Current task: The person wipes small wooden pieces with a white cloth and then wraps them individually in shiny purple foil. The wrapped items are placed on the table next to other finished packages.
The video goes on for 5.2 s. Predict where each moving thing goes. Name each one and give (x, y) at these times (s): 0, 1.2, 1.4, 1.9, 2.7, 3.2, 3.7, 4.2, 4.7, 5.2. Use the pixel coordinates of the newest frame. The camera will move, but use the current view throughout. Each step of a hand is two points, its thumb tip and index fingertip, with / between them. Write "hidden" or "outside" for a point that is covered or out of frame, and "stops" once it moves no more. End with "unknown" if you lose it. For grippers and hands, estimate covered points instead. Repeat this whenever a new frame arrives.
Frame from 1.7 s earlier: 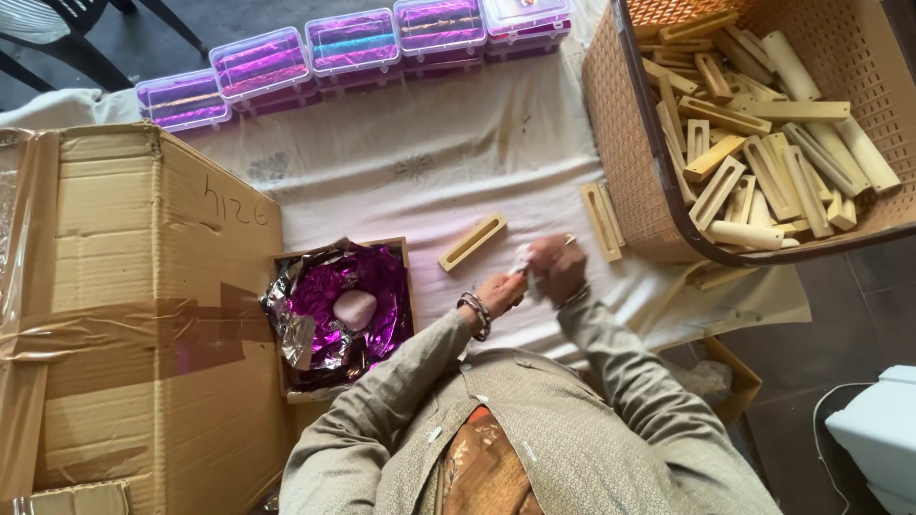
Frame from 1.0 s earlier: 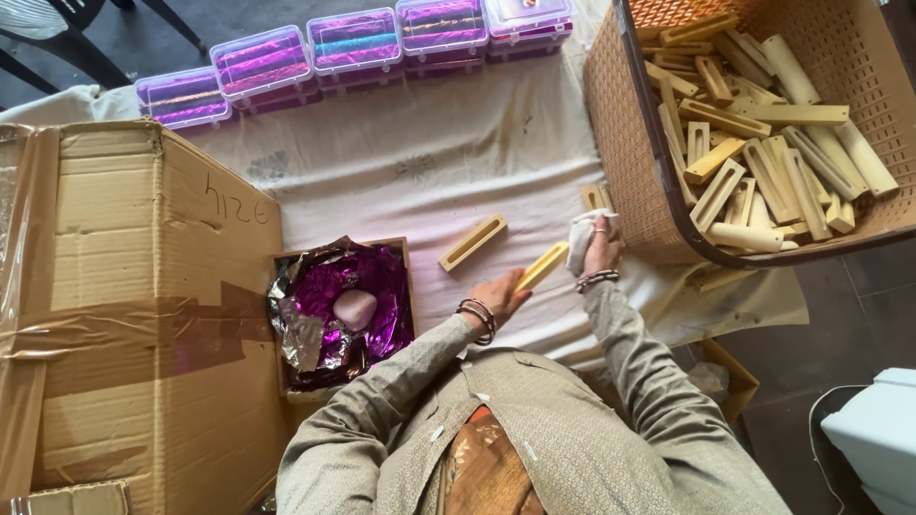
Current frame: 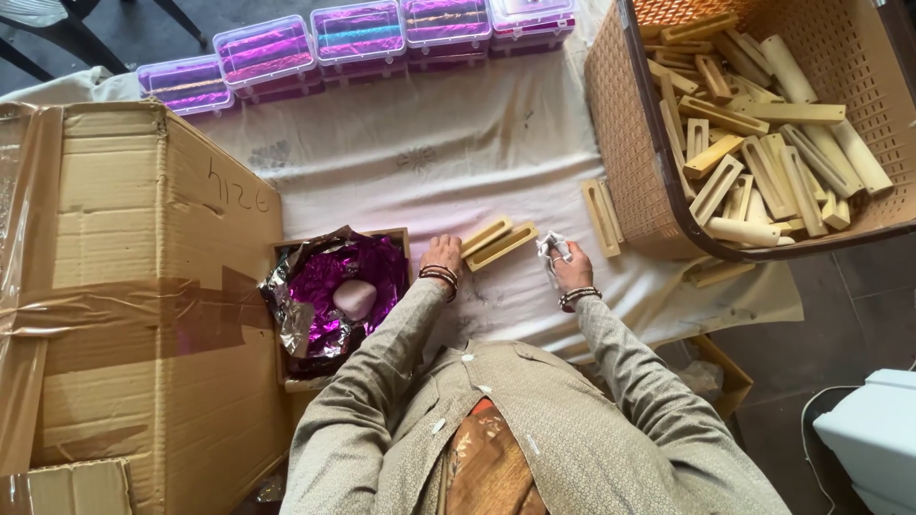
white wiping cloth: (552, 249) (588, 220) (588, 237) (536, 244) (542, 243) (598, 248) (616, 275) stops
slotted wooden piece: (484, 237) (532, 267) (522, 301) (522, 301) (522, 301) (522, 301) (524, 259) (558, 255) (516, 240) (508, 258)
slotted wooden piece: (502, 246) (502, 246) (507, 243) (513, 258) (524, 269) (537, 282) (516, 242) (510, 246) (500, 266) (499, 273)
left hand: (456, 257)/(456, 243) (514, 290)/(506, 274) (493, 275)/(484, 266) (503, 263)/(501, 264) (522, 281)/(514, 270) (511, 305)/(502, 290) (509, 272)/(510, 276) (493, 255)/(498, 247) (490, 276)/(485, 233) (482, 282)/(482, 244)
right hand: (549, 248)/(558, 242) (592, 204)/(591, 205) (587, 224)/(599, 222) (532, 243)/(553, 234) (555, 219)/(539, 229) (586, 260)/(613, 241) (540, 259)/(557, 240) (554, 247)/(554, 242) (523, 244)/(524, 229) (522, 271)/(523, 254)

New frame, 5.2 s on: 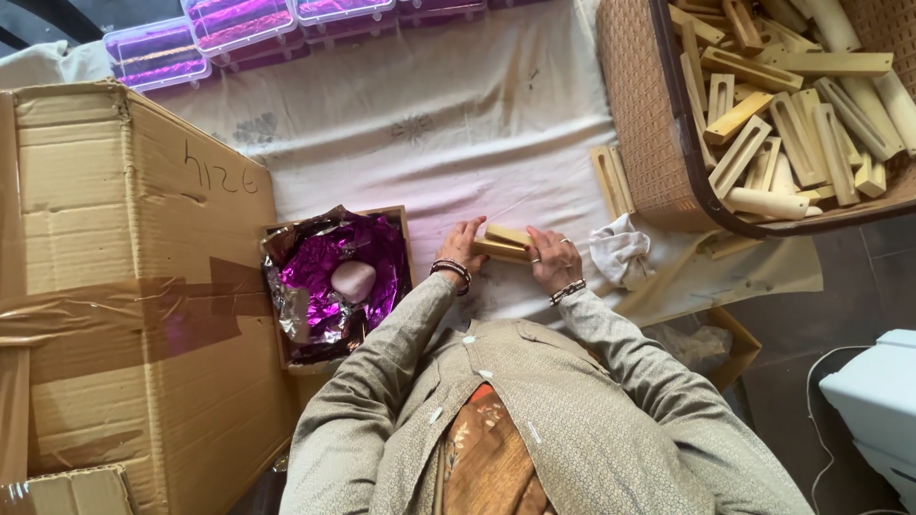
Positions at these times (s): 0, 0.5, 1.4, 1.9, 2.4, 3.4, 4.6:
white wiping cloth: (621, 252) (621, 252) (621, 252) (621, 252) (621, 252) (621, 252) (598, 254)
slotted wooden piece: (510, 236) (495, 241) (498, 229) (516, 227) (518, 226) (498, 232) (488, 235)
slotted wooden piece: (501, 250) (500, 246) (498, 237) (514, 237) (515, 234) (502, 242) (490, 245)
left hand: (484, 259)/(483, 220) (474, 241)/(479, 223) (480, 242)/(485, 215) (487, 248)/(482, 213) (486, 243)/(481, 215) (466, 291)/(447, 262) (474, 269)/(465, 227)
right hand: (524, 248)/(526, 230) (510, 248)/(516, 244) (519, 240)/(513, 216) (575, 250)/(592, 224) (584, 258)/(596, 231) (564, 284)/(559, 264) (581, 259)/(593, 239)

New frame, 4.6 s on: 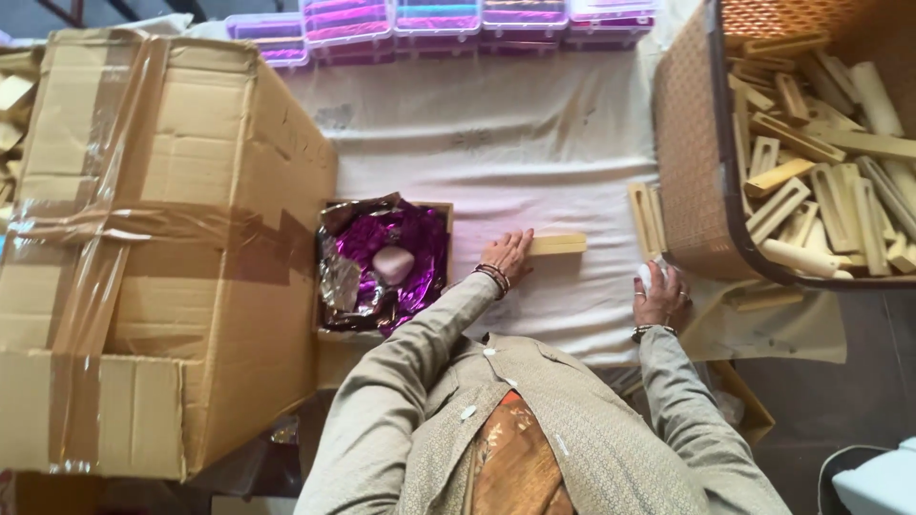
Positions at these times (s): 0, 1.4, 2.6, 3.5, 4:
white wiping cloth: (654, 278) (661, 174) (583, 226) (619, 213) (638, 199)
slotted wooden piece: (552, 239) (564, 212) (577, 195) (544, 223) (568, 234)
slotted wooden piece: (552, 249) (582, 218) (589, 195) (554, 230) (578, 241)
left hand: (531, 270)/(529, 229) (560, 247)/(563, 245) (563, 257)/(553, 223) (545, 268)/(534, 239) (554, 296)/(561, 253)
right hand: (636, 280)/(652, 262) (647, 172)/(653, 162) (567, 217)/(562, 211) (576, 228)/(607, 199) (618, 185)/(613, 187)

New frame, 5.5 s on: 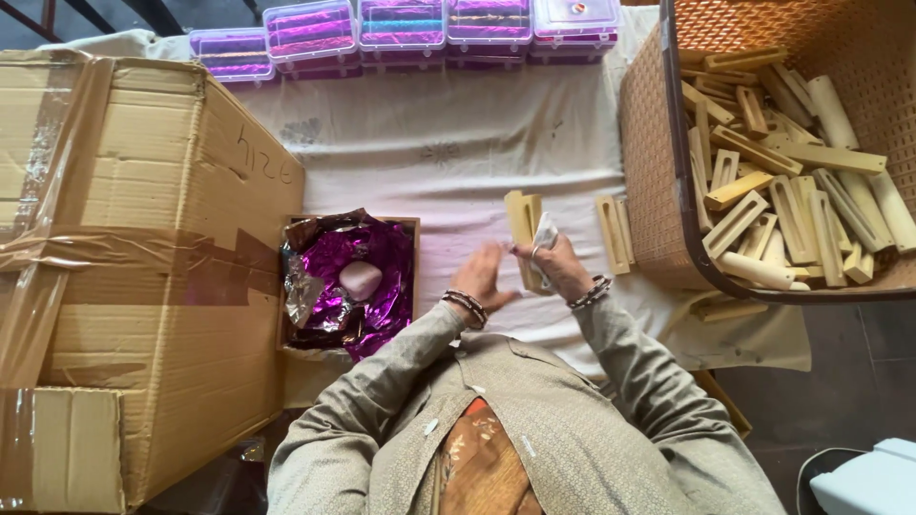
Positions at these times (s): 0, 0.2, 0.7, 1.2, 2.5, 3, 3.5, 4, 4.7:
white wiping cloth: (545, 237) (521, 269) (552, 231) (577, 243) (579, 264) stops
slotted wooden piece: (518, 229) (532, 304) (505, 253) (511, 256) (492, 242) (490, 258) (495, 223) (506, 221) (495, 225)
slotted wooden piece: (532, 223) (546, 304) (537, 281) (528, 260) (494, 257) (491, 267) (496, 233) (506, 229) (496, 235)
left hand: (517, 296)/(507, 242) (490, 264)/(517, 226) (487, 284)/(489, 262) (497, 298)/(502, 262) (467, 257)/(458, 218) (464, 267)/(471, 236) (478, 248)/(471, 206) (477, 245)/(463, 203) (312, 281)/(299, 259)
right hand: (518, 245)/(518, 240) (508, 292)/(504, 277) (521, 246)/(548, 220) (562, 239)/(578, 233) (529, 246)/(523, 238) (514, 273)/(513, 249) (524, 234)/(519, 211) (524, 229)/(548, 202) (401, 261)/(396, 251)

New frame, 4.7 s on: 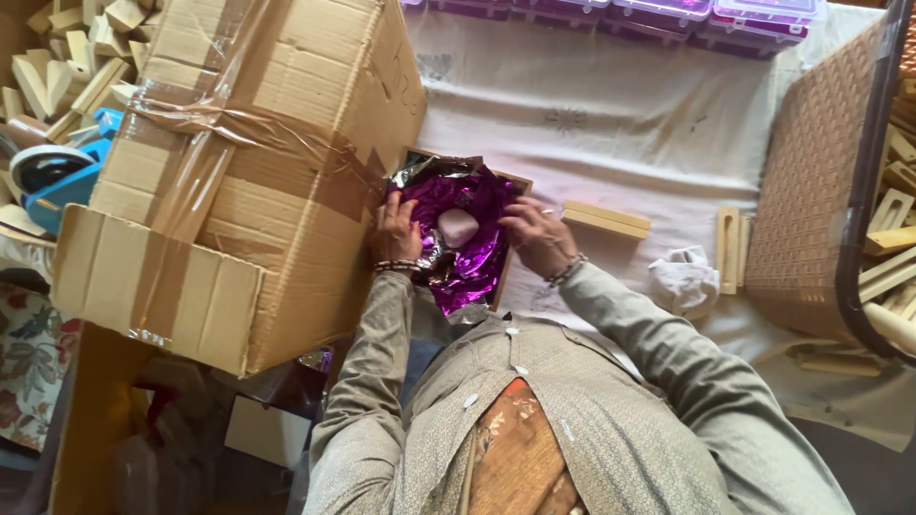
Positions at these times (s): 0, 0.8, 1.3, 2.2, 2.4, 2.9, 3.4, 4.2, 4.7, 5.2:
slotted wooden piece: (607, 215) (607, 215) (607, 215) (607, 215) (607, 215) (607, 215) (623, 225) (602, 217) (642, 195) (613, 188)
slotted wooden piece: (604, 225) (604, 225) (604, 225) (604, 225) (604, 225) (604, 225) (619, 233) (593, 224) (632, 199) (603, 195)
purple and silver foil sheet: (465, 246) (437, 209) (471, 236) (627, 246) (651, 203) (582, 225) (566, 230) (578, 229) (585, 230) (595, 224)
left hand: (418, 223)/(414, 199) (425, 180)/(411, 185) (485, 203)/(478, 187) (548, 214)/(544, 207) (547, 203)/(544, 197) (576, 275)/(589, 249) (556, 292)/(572, 262) (549, 289)/(572, 263) (571, 294)/(592, 262) (577, 301)/(595, 268)
right hand: (509, 230)/(507, 218) (465, 252)/(447, 227) (541, 215)/(520, 206) (691, 233)/(687, 225) (702, 228)/(705, 223) (586, 283)/(581, 265) (620, 245)/(632, 213) (609, 245)/(625, 232) (638, 233)/(660, 218) (620, 220)/(638, 203)

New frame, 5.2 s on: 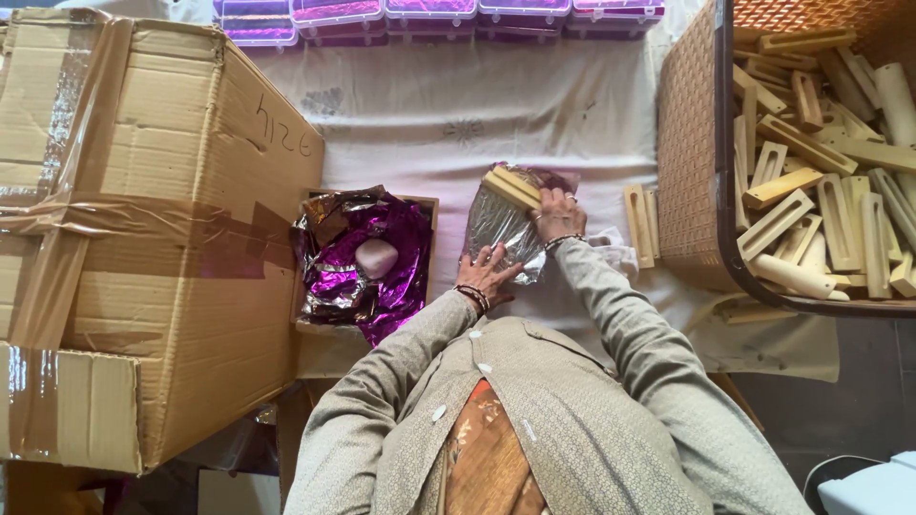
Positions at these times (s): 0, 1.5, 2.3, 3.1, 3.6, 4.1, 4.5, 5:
slotted wooden piece: (518, 185) (516, 243) hidden hidden hidden hidden hidden hidden
slotted wooden piece: (511, 193) (516, 253) hidden hidden hidden hidden hidden hidden
purple and silver foil sheet: (512, 222) (525, 203) (524, 204) (528, 208) (523, 208) (524, 211) stops
left hand: (511, 301)/(521, 265) (488, 265)/(493, 237) (494, 233)/(493, 226) (503, 238)/(515, 227) (504, 244)/(508, 217) (500, 241)/(504, 220) (500, 235)/(499, 223) (498, 241)/(505, 230)
right hand: (532, 213)/(545, 193) (550, 252)/(540, 235) (553, 238)/(551, 231) (570, 221)/(570, 212) (552, 238)/(545, 217) (560, 236)/(548, 221) (552, 229)/(551, 224) (550, 243)/(543, 224)

